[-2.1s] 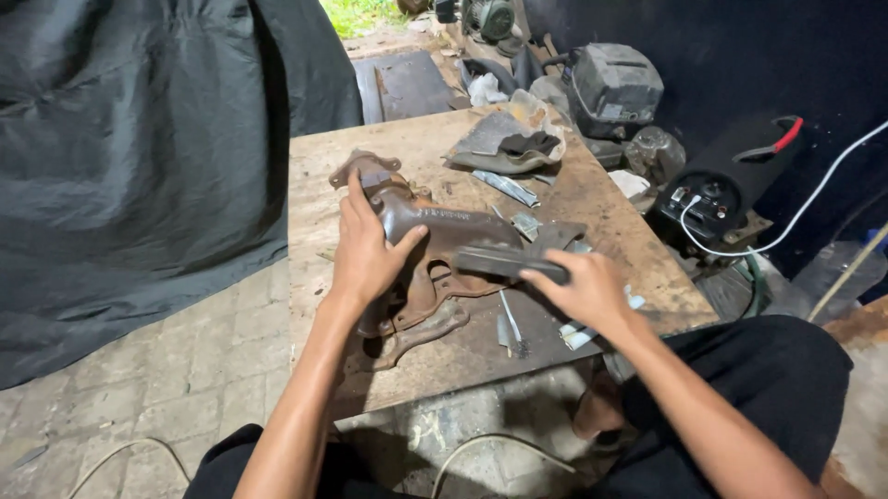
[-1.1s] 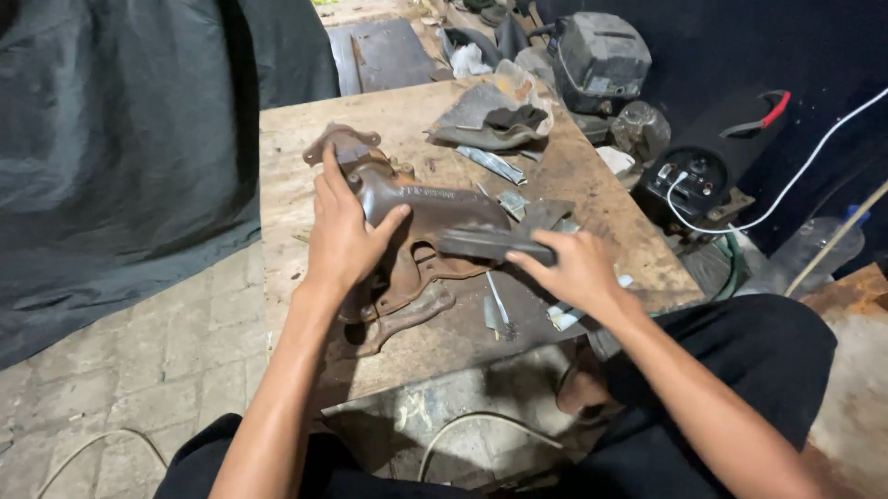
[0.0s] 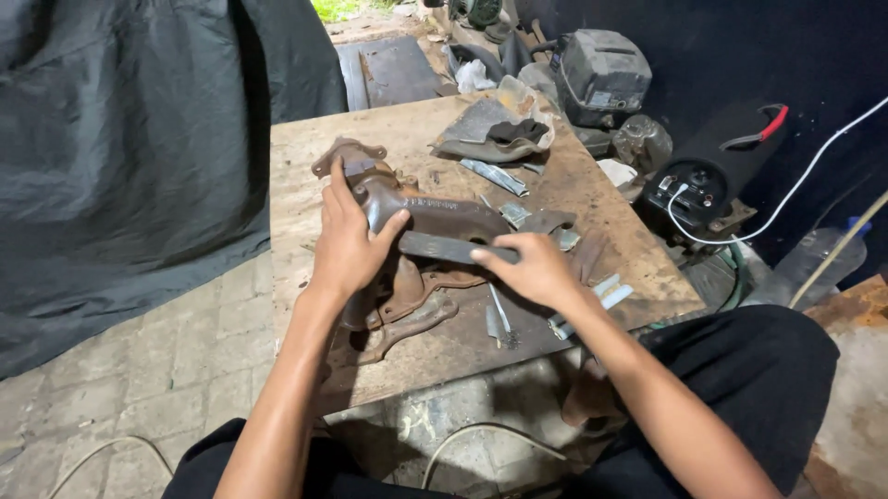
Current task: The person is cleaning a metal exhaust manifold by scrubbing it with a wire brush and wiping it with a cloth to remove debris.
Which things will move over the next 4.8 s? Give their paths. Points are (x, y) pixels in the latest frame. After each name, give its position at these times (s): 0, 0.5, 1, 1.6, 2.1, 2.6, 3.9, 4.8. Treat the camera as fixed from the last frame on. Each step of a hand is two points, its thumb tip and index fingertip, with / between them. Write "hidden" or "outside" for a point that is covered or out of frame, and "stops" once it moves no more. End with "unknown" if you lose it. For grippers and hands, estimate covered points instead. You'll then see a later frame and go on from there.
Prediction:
dark-handled wire brush: (459, 251) (460, 250) (454, 247) (504, 264) (468, 258) (454, 257) (495, 255) (447, 263)
right hand: (477, 256)/(491, 248) (480, 254)/(490, 255) (473, 251)/(484, 250) (514, 276)/(540, 278) (487, 272)/(501, 257) (475, 269)/(487, 250) (507, 269)/(523, 255) (466, 274)/(480, 270)

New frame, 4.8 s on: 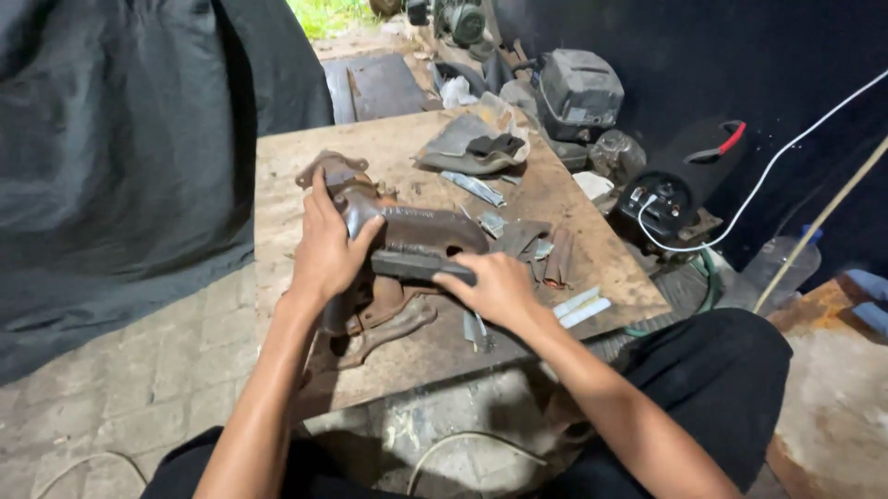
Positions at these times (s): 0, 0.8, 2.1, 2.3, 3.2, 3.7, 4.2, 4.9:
dark-handled wire brush: (423, 268) (480, 260) (472, 254) (468, 259) (487, 263) (484, 266) (489, 264) (435, 264)
right hand: (441, 278)/(455, 274) (494, 270)/(510, 277) (486, 274)/(500, 257) (481, 275)/(495, 255) (500, 278)/(516, 273) (497, 280)/(510, 289) (497, 273)/(517, 267) (449, 271)/(464, 287)

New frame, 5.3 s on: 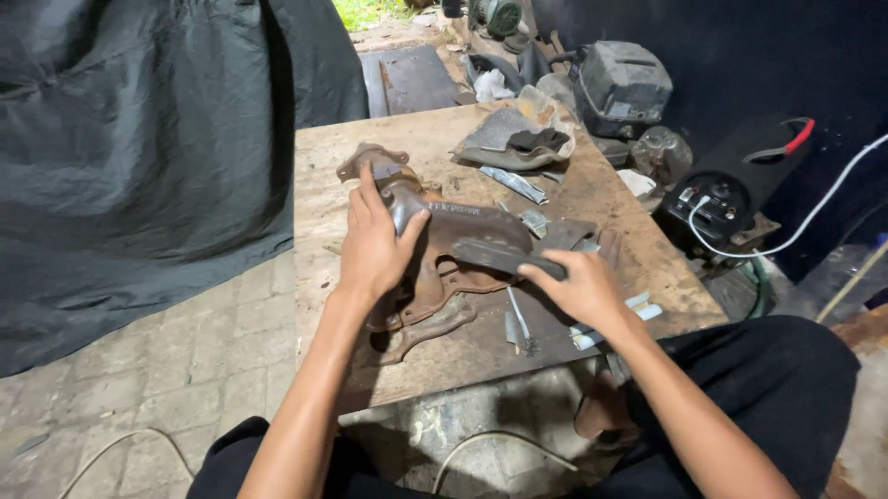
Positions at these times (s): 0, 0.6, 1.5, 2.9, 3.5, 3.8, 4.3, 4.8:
dark-handled wire brush: (509, 259) (475, 264) (514, 257) (698, 270) (664, 283) (672, 285) (674, 279) (650, 301)
left hand: (425, 214)/(365, 164) (424, 216)/(365, 165) (420, 214)/(360, 163) (440, 226)/(383, 169) stops
right hand: (520, 272)/(536, 269) (489, 279)/(515, 281) (530, 269)/(541, 264) (718, 274)/(686, 277) (682, 287)/(649, 290) (689, 287)/(655, 291) (695, 293)/(649, 285) (667, 305)/(638, 300)

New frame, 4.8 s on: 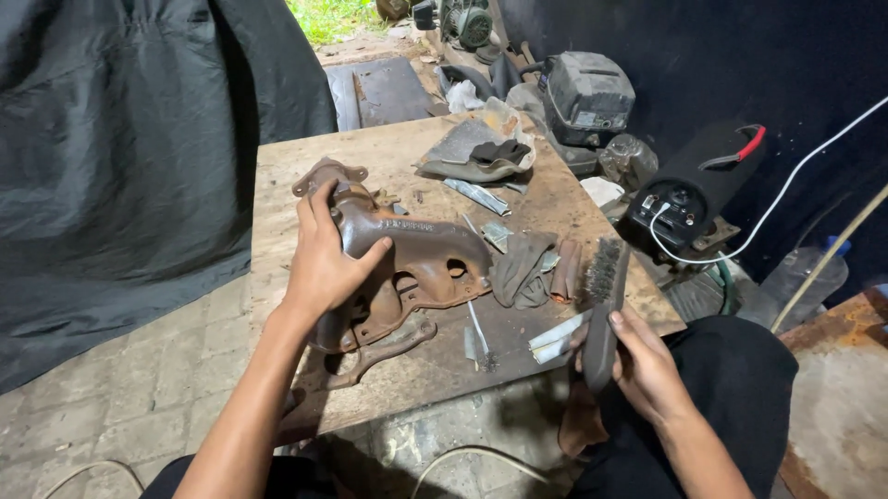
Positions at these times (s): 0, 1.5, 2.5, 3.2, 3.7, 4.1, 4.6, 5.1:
dark-handled wire brush: (602, 312) (599, 328) (595, 332) (454, 291) (485, 287) (437, 282) (432, 277) (427, 283)
left hand: (385, 243)/(329, 182) (378, 258)/(332, 177) (373, 260)/(334, 175) (377, 257)/(333, 178) (378, 257)/(335, 179) (377, 252)/(332, 178) (379, 252)/(336, 177) (362, 225)/(340, 180)
right hand: (618, 316)/(591, 311) (610, 335)/(593, 284) (613, 333)/(588, 292) (478, 314)/(450, 287) (508, 310)/(478, 283) (464, 305)/(431, 284) (459, 295)/(425, 277) (450, 299)/(413, 282)

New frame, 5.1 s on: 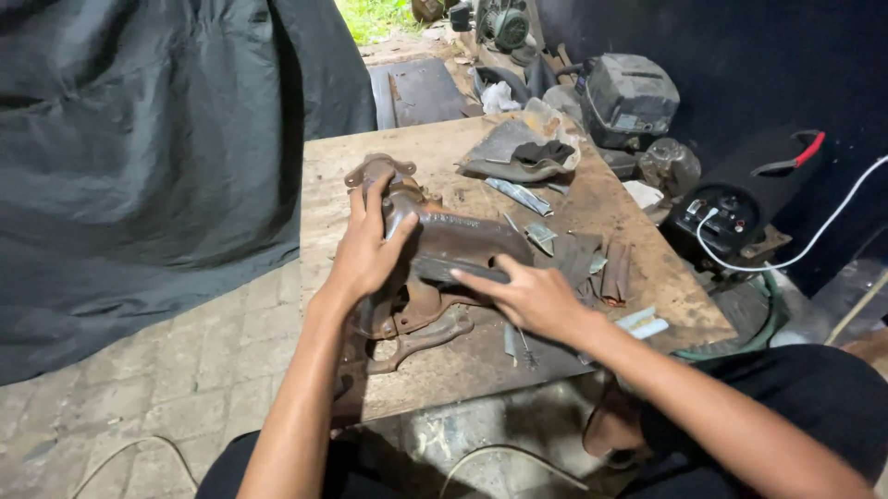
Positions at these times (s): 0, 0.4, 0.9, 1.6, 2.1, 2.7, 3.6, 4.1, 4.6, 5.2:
dark-handled wire brush: (470, 276) (478, 274) (469, 276) (531, 274) (524, 272) (513, 275) (524, 278) (526, 278) (514, 272) (468, 269)
right hand: (492, 292)/(457, 275) (504, 289)/(463, 277) (492, 295)/(450, 273) (552, 293)/(514, 269) (547, 288)/(509, 265) (542, 286)/(492, 280) (547, 293)/(502, 282) (551, 292)/(504, 281) (536, 285)/(496, 270) (488, 287)/(449, 269)

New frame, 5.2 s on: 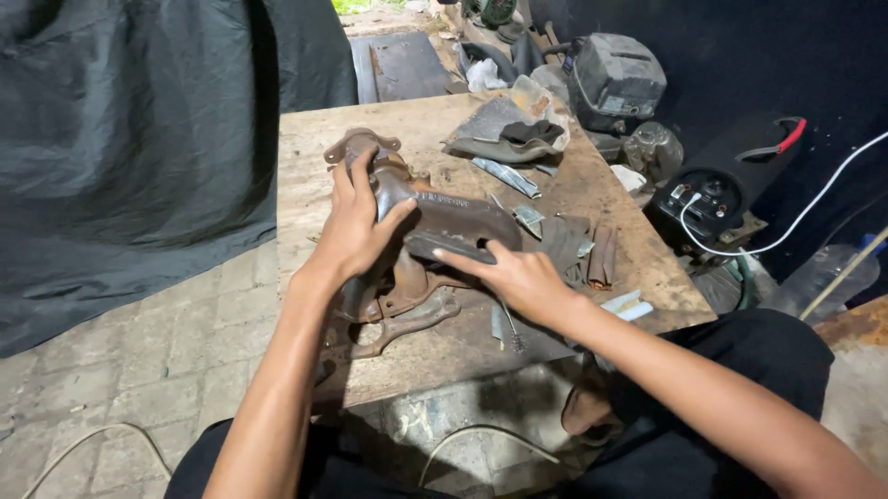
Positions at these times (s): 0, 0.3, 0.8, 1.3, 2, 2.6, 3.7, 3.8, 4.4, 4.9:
dark-handled wire brush: (461, 252) (519, 263) (512, 256) (515, 252) (459, 250) (467, 256) (525, 273) (506, 266) (466, 272) (479, 266)
left hand: (413, 199)/(375, 147) (414, 203)/(375, 147) (413, 200)/(374, 145) (420, 201)/(377, 145) (405, 192)/(374, 148) (403, 191)/(376, 147) (403, 191)/(375, 147) (403, 191)/(373, 148) (396, 187)/(374, 144) (394, 186)/(374, 144)
right hand: (481, 271)/(441, 252) (540, 282)/(498, 262) (531, 282)/(494, 255) (536, 280)/(501, 248) (478, 274)/(443, 239) (488, 283)/(452, 247) (548, 292)/(507, 267) (528, 285)/(490, 262) (492, 285)/(446, 272) (504, 279)/(456, 264)

